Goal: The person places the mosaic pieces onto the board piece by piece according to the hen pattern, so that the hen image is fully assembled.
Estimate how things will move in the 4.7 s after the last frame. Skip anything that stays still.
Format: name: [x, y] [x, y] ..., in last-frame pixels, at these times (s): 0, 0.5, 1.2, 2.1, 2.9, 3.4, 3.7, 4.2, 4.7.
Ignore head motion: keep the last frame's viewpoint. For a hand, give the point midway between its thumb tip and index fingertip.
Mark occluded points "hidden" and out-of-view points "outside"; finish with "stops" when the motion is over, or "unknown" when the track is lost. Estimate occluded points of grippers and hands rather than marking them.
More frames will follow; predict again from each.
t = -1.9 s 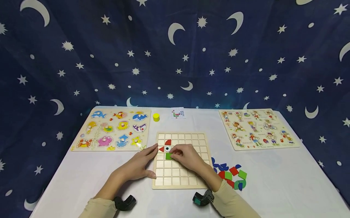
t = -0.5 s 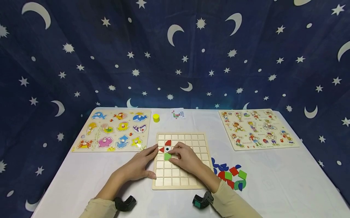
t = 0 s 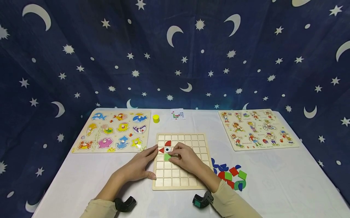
light green square tile: [242, 175] [242, 175] [242, 175] [243, 174] [236, 169] [237, 167] [238, 166] [219, 157] [183, 161]
right hand: [169, 158] [169, 159] [189, 157] [245, 175] [239, 170] [240, 170] [240, 168] [221, 160] [184, 162]

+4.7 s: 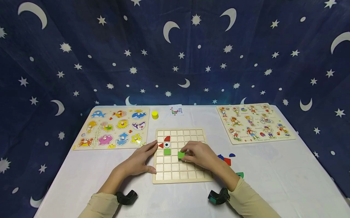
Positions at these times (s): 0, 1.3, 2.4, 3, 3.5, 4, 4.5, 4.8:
light green square tile: [182, 156] [167, 159] stops
dark green quarter-circle tile: [235, 177] [235, 177] [235, 177] [235, 177] [235, 177] [228, 171] [226, 160] [224, 159]
light green square tile: [227, 168] [227, 168] [227, 168] [227, 168] [227, 168] [224, 164] [220, 156] [218, 155]
dark green quarter-circle tile: [241, 175] [241, 175] [241, 175] [241, 175] [241, 175] [234, 169] [231, 161] hidden
red square tile: [227, 161] [227, 161] [227, 161] [227, 161] [227, 161] [228, 159] [225, 153] [224, 151]
right hand: [183, 157] [168, 160] [170, 159] [218, 171] [237, 181] [230, 173] [226, 164] [226, 162]

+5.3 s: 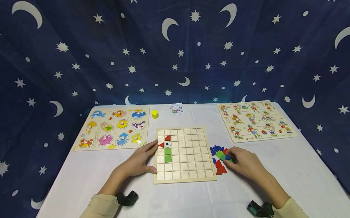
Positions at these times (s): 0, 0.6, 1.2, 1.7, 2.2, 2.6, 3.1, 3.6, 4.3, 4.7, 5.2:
dark green quarter-circle tile: [226, 158] [224, 157] [219, 150] [196, 150] [171, 157] [169, 161] [167, 165] stops
right hand: [228, 160] [225, 159] [217, 153] [193, 153] [173, 158] [170, 162] [169, 166] stops

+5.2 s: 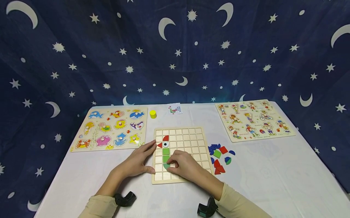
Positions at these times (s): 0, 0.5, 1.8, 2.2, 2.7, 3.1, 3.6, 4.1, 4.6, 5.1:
light green square tile: [217, 154] [217, 154] [218, 153] [217, 152] [203, 150] [183, 159] [175, 165] stops
right hand: [168, 167] [201, 145] [221, 155] [221, 152] [206, 150] [186, 158] [177, 164] [177, 166] stops

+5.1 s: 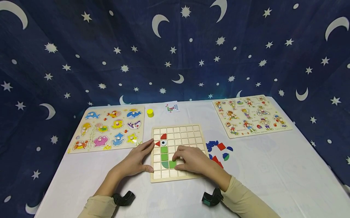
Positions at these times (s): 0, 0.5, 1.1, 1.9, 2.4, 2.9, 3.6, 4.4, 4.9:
dark green quarter-circle tile: [226, 157] [226, 157] [226, 157] [225, 154] [224, 153] [221, 148] [183, 160] [180, 163] [180, 164]
right hand: [174, 166] [199, 149] [228, 160] [224, 156] [225, 157] [221, 149] [184, 160] [180, 164] [180, 165]

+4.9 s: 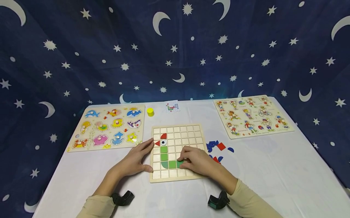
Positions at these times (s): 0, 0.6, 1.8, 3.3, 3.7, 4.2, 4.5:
red triangle tile: [215, 159] [215, 159] [216, 158] [215, 152] [213, 153] [186, 160] [175, 169]
right hand: [179, 166] [179, 165] [214, 159] [216, 155] [215, 154] [187, 162] [176, 170]

